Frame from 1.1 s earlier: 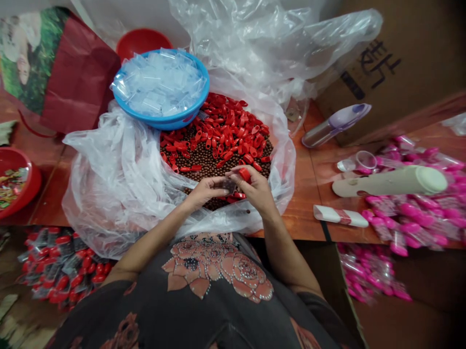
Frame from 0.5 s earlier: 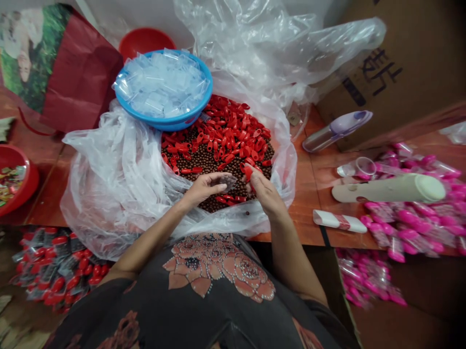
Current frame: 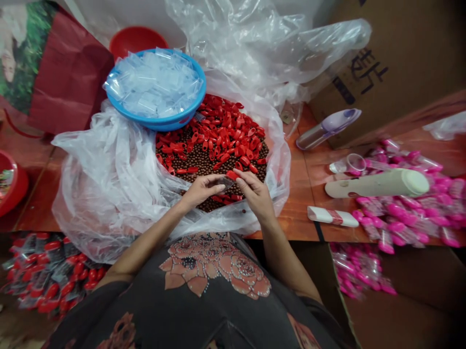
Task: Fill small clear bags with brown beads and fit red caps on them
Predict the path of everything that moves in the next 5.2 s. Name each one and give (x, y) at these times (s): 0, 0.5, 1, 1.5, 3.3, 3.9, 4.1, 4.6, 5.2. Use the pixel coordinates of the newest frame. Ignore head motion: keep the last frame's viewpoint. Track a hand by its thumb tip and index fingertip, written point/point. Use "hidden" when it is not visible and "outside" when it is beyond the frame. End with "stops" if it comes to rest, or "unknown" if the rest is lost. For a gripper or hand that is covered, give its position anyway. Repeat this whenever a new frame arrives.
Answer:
small clear plastic container: (226, 183) (223, 186) (218, 191) (216, 192) hidden (71, 181) stops
red plastic cap: (232, 175) (228, 181) (222, 182) (219, 180) hidden (70, 173) stops
small clear plastic container: hidden hidden hidden hidden hidden hidden hidden (209, 175) (231, 170)
red plastic cap: hidden hidden hidden hidden hidden (235, 185) (236, 188) (235, 185) (248, 179)
left hand: (226, 188)/(230, 177) (224, 191)/(228, 178) (222, 183)/(228, 175) (217, 177)/(223, 172) unknown
right hand: (237, 180)/(231, 169) (238, 189)/(227, 177) (225, 192)/(220, 176) (211, 199)/(216, 171) (226, 172)/(225, 168) (233, 187)/(234, 181) (236, 189)/(239, 184) (235, 185)/(238, 180) (251, 179)/(253, 176)

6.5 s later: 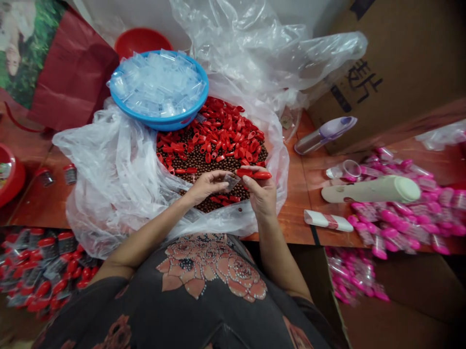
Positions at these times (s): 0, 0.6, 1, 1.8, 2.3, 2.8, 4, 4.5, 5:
small clear plastic container: (232, 179) (227, 182) (225, 183) (211, 198) (210, 199) hidden (76, 178) stops
red plastic cap: (244, 174) (230, 172) (223, 171) (215, 186) (211, 189) (57, 166) hidden hidden hidden
small clear plastic container: hidden hidden hidden hidden hidden hidden (188, 171) (195, 170) (211, 167)
left hand: (230, 185)/(233, 175) (228, 187)/(234, 181) (227, 186)/(231, 181) (215, 179)/(225, 186) (209, 179)/(220, 183) (61, 160)/(68, 163) (188, 166)/(195, 160) (194, 171)/(198, 159) (212, 171)/(212, 169)
right hand: (245, 177)/(249, 169) (237, 183)/(234, 172) (225, 190)/(229, 170) (210, 202)/(217, 180) (205, 205)/(208, 183) (202, 180)/(191, 175) (231, 186)/(230, 186) (238, 186)/(230, 178) (237, 186)/(237, 176)

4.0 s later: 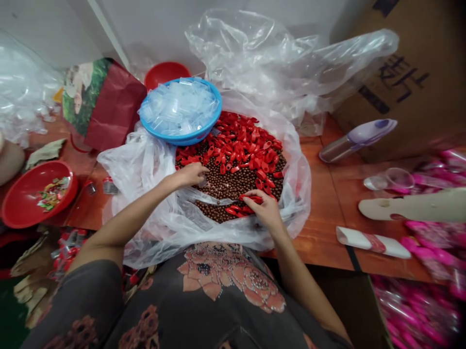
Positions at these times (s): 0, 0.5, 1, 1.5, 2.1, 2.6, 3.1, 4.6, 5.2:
small clear plastic container: (203, 182) (210, 181) (225, 178) (239, 175) (239, 181) (234, 185) (234, 194) (225, 202) (231, 206)
red plastic cap: (253, 199) (247, 194) (254, 193) (260, 186) (246, 176) (242, 178) (238, 183) (227, 192) (231, 198)
left hand: (203, 177)/(210, 172) (209, 182)/(213, 170) (227, 182)/(227, 179) (242, 180)/(241, 173) (240, 186)/(240, 178) (239, 185)/(239, 178) (233, 179)/(236, 185) (220, 177)/(234, 179) (235, 213)/(229, 176)
right hand: (245, 198)/(245, 197) (254, 198)/(245, 189) (252, 197)/(252, 187) (259, 189)/(258, 181) (249, 179)/(245, 170) (235, 191)/(239, 170) (228, 201)/(232, 179) (221, 210)/(224, 185) (224, 216)/(226, 192)

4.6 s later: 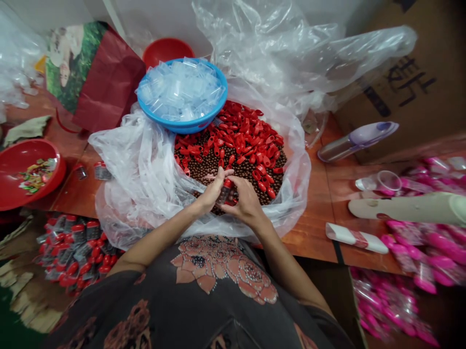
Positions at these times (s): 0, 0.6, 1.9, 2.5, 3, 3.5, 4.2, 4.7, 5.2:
small clear plastic container: (225, 194) (231, 198) (221, 198) (208, 204) (91, 196) hidden hidden hidden (108, 190)
red plastic cap: (228, 183) (232, 190) (223, 187) (146, 189) (89, 191) hidden hidden hidden (111, 182)
left hand: (223, 167)/(236, 171) (235, 205)/(232, 167) (216, 174)/(228, 173) unknown
right hand: (220, 201)/(226, 176) (223, 207)/(228, 183) (216, 205)/(220, 178) (200, 209)/(200, 189) (175, 160)/(173, 145) (231, 157)/(231, 152) (216, 175)/(211, 167) (189, 153)/(184, 152) (183, 108)/(189, 79)

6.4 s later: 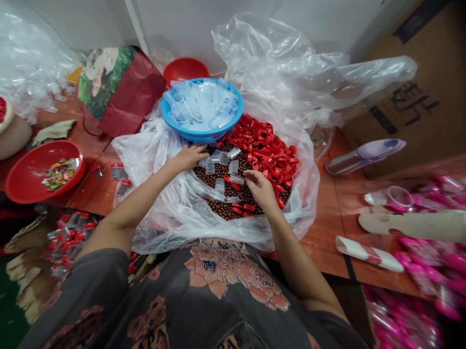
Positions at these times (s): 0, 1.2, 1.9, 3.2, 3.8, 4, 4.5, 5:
small clear plastic container: hidden hidden (236, 200) (250, 192) (250, 192) (251, 195) (244, 208) (244, 207)
red plastic cap: hidden hidden (252, 213) (262, 190) (252, 190) (251, 191) (242, 200) (242, 196)
left hand: (196, 161)/(208, 155) (214, 186)/(216, 180) (232, 211)/(229, 211) (245, 200)/(245, 191) (246, 198)/(249, 189) (246, 195)/(248, 189) (239, 191)/(247, 188) (234, 183)/(244, 187)
right hand: (249, 180)/(243, 172) (255, 167)/(260, 152) (253, 214)/(253, 213) (265, 193)/(260, 185) (243, 204)/(249, 183) (242, 207)/(247, 186) (238, 216)/(237, 196) (231, 213)/(238, 189)

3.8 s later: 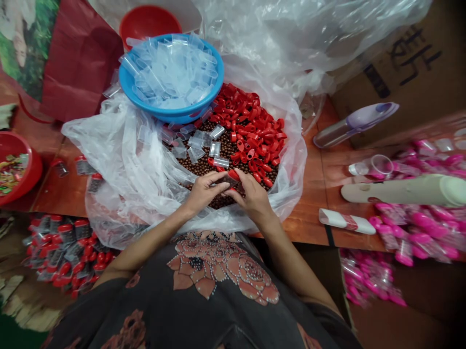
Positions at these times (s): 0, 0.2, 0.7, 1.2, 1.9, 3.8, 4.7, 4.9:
small clear plastic container: (227, 180) (229, 182) (223, 197) (223, 196) (205, 202) hidden (66, 171) (66, 171)
red plastic cap: (234, 174) (233, 175) (224, 186) (224, 182) (213, 190) hidden (65, 162) (65, 162)
small clear plastic container: hidden hidden hidden hidden hidden hidden (196, 166) (205, 173)
left hand: (228, 184)/(232, 173) (228, 181)/(231, 173) (221, 177)/(231, 172) (216, 168)/(228, 171) (208, 180)/(213, 172) unknown
right hand: (227, 190)/(232, 166) (226, 192)/(229, 170) (222, 204)/(220, 182) (214, 201)/(220, 174) (205, 205)/(206, 185) (235, 191)/(235, 191) (249, 197)/(246, 194) (247, 197)/(242, 192)

